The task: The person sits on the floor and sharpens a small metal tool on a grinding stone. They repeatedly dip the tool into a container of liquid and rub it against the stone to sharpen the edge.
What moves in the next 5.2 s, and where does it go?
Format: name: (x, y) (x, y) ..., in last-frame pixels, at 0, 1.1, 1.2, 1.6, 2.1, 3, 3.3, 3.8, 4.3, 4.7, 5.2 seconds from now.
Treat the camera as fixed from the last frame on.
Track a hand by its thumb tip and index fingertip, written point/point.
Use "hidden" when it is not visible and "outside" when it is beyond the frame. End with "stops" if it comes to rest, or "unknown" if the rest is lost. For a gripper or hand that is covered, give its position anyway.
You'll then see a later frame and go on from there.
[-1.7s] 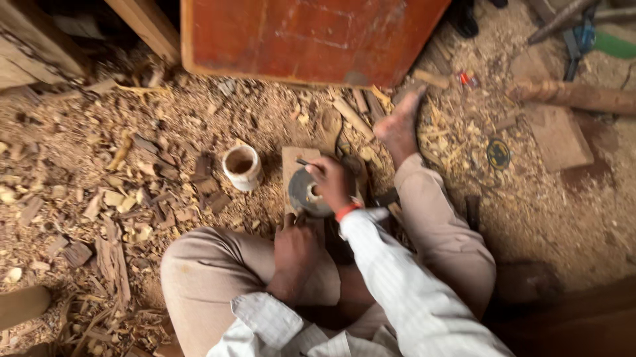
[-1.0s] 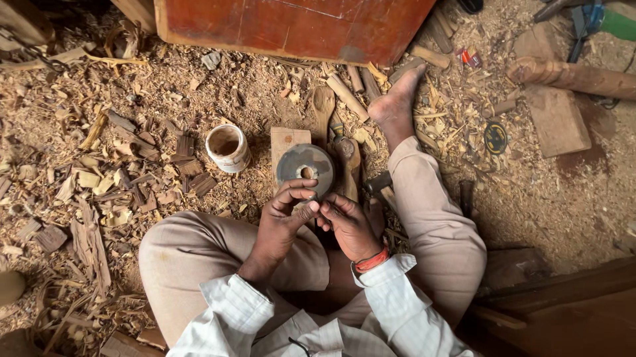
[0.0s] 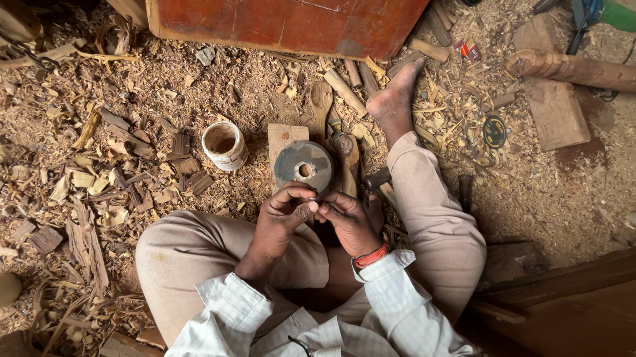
small thin metal gouge: (317, 200) (317, 195) (318, 195) (308, 188) (291, 198) (313, 199) (314, 194) (318, 194) (323, 192) (327, 197) (320, 189)
small flat grey-yellow sharpening stone: (334, 122) (334, 122) (334, 122) (334, 122) (333, 149) (332, 189) (320, 186) (324, 202) (328, 192) (326, 189) (322, 192)
left hand: (313, 206)/(314, 196) (310, 196)/(310, 187) (309, 194)/(310, 188) (308, 193)/(315, 181) (291, 202)/(301, 193) (323, 212)/(327, 209) (324, 208)/(328, 207) (330, 205)/(324, 204) (332, 209)/(333, 206) (335, 210)/(334, 208) (328, 209)/(329, 203)
right hand: (324, 205)/(316, 203) (321, 197)/(327, 194) (322, 197)/(327, 194) (318, 196)/(314, 185) (334, 128)/(340, 124) (353, 188)/(336, 177) (333, 194)/(329, 184) (320, 204)/(326, 190) (327, 201)/(332, 193) (328, 198)/(332, 190) (322, 193)/(326, 187)

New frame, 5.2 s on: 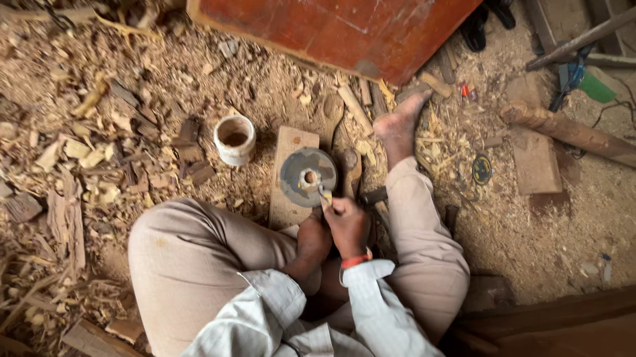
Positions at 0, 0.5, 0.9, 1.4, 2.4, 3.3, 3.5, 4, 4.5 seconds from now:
small thin metal gouge: (322, 196) hidden hidden hidden (345, 218) (347, 216) (344, 211) (346, 215) (347, 218)
small flat grey-yellow sharpening stone: (327, 199) (371, 203) (388, 205) (374, 224) (373, 221) (380, 194) (374, 202) (370, 203) (364, 221)
left hand: (327, 217)/(327, 211) (341, 240)/(343, 226) (348, 242)/(348, 233) (344, 243)/(345, 229) (345, 236)/(344, 229) stops
right hand: (325, 200)/(330, 195) (358, 214)/(365, 212) (372, 216)/(379, 215) (364, 218)/(370, 219) (364, 219)/(371, 219) (369, 204)/(374, 202) (363, 207)/(367, 207) (360, 215)/(365, 217) (355, 217)/(360, 217)

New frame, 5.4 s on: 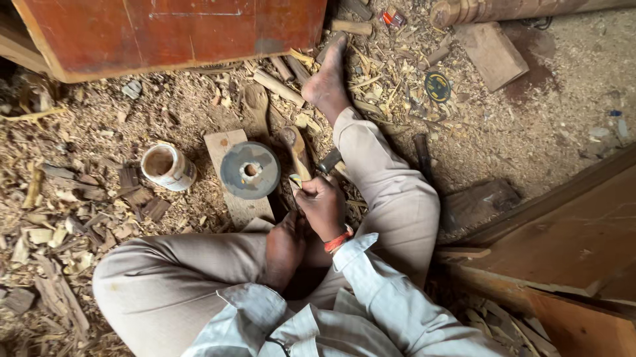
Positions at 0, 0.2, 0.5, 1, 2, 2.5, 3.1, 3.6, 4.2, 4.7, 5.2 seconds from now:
small flat grey-yellow sharpening stone: (295, 183) (303, 195) (305, 198) (306, 198) (309, 168) (308, 187) (309, 171) (307, 167) (315, 174) (315, 169) (307, 190)
right hand: (300, 199)/(308, 198) (302, 197)/(308, 195) (304, 194)/(313, 194) (308, 205)/(313, 205) (305, 184)/(310, 183) (309, 197)/(316, 193) (306, 187)/(311, 181) (306, 184)/(310, 180) (311, 186)/(314, 180) (311, 186)/(314, 181) (307, 197)/(314, 196)

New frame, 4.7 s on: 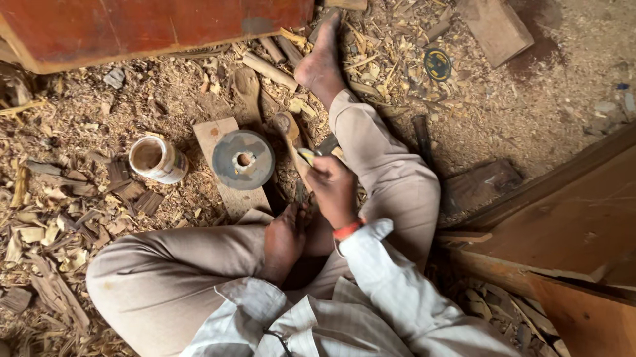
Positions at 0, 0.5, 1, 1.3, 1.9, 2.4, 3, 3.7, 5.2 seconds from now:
small thin metal gouge: (299, 193) (300, 192) (301, 190) (299, 193) (298, 195) (301, 196) (301, 197) (284, 195) hidden
small flat grey-yellow sharpening stone: (307, 157) (300, 178) (307, 193) (305, 154) (304, 169) (307, 171) (314, 184) (324, 172) (287, 208)
left hand: (302, 212)/(301, 213) (304, 214)/(303, 208) (305, 213)/(303, 204) (303, 213)/(304, 211) (302, 214)/(303, 212) (304, 215)/(301, 216) (305, 215)/(302, 217) (295, 211)/(299, 210) (286, 212)/(276, 197)
right hand: (303, 175)/(306, 169) (299, 186)/(306, 185) (307, 200)/(311, 197) (304, 170)/(308, 165) (299, 181)/(304, 178) (303, 183)/(310, 182) (311, 193)/(315, 187) (334, 180)/(327, 169) (343, 174)/(334, 181)

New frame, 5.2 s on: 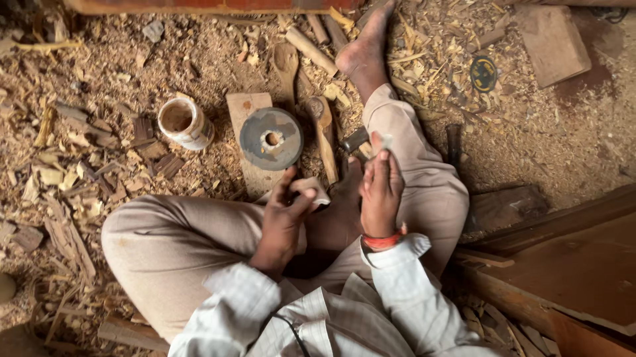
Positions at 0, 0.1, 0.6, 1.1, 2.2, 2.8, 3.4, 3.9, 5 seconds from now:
small thin metal gouge: hidden hidden (311, 204) (306, 198) (326, 193) (326, 203) (327, 206) (332, 201) (310, 208)
small flat grey-yellow sharpening stone: (310, 191) (303, 193) (297, 191) (294, 191) (293, 204) (310, 202) (301, 206) (312, 197) (290, 193)
left hand: (309, 196)/(301, 178) (300, 196)/(297, 181) (290, 198)/(289, 195) (286, 194)/(289, 192) (267, 181)/(292, 187) (308, 195)/(298, 200) (312, 205)/(297, 205) (311, 206)/(315, 184) (287, 189)/(290, 180)
right hand: (374, 166)/(363, 172) (363, 174)/(354, 184) (319, 206)/(309, 186) (322, 218)/(309, 197) (313, 207)/(315, 185) (311, 211)/(314, 193) (314, 212)/(318, 197) (316, 208)/(320, 202) (318, 221)/(315, 208)

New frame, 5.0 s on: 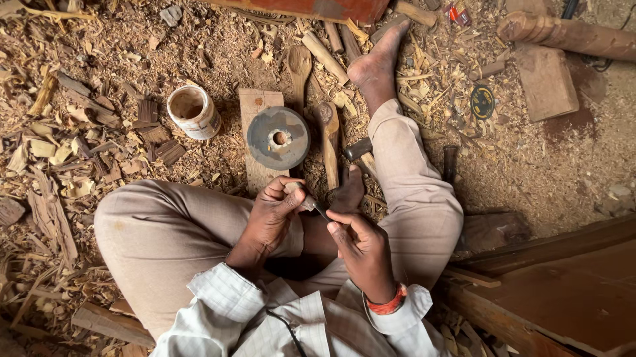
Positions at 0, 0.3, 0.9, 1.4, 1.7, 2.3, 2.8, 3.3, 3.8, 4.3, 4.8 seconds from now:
small thin metal gouge: (322, 213) (321, 214) (342, 209) (345, 192) (348, 196) (350, 196) (328, 215) (323, 212) stops
small flat grey-yellow sharpening stone: (300, 195) (301, 197) (309, 201) (320, 194) (322, 198) (324, 200) (313, 217) (302, 218) (296, 211) (302, 209) (301, 216)
left hand: (298, 192)/(302, 183) (298, 191)/(304, 184) (310, 199)/(311, 195) (314, 201)/(318, 181) (319, 202)/(325, 180) (319, 204)/(325, 187) (290, 204)/(313, 211) (296, 217)/(304, 220) (290, 211)/(295, 204) (294, 211)/(298, 204) (292, 209)/(300, 205)
right hand: (330, 228)/(326, 214) (328, 227)/(324, 211) (334, 220)/(339, 199) (333, 207)/(339, 187) (334, 208)/(340, 187) (331, 207)/(344, 186) (321, 226)/(329, 214) (334, 225)/(329, 208) (328, 222)/(325, 211) (314, 223)/(319, 203) (309, 222)/(318, 201)

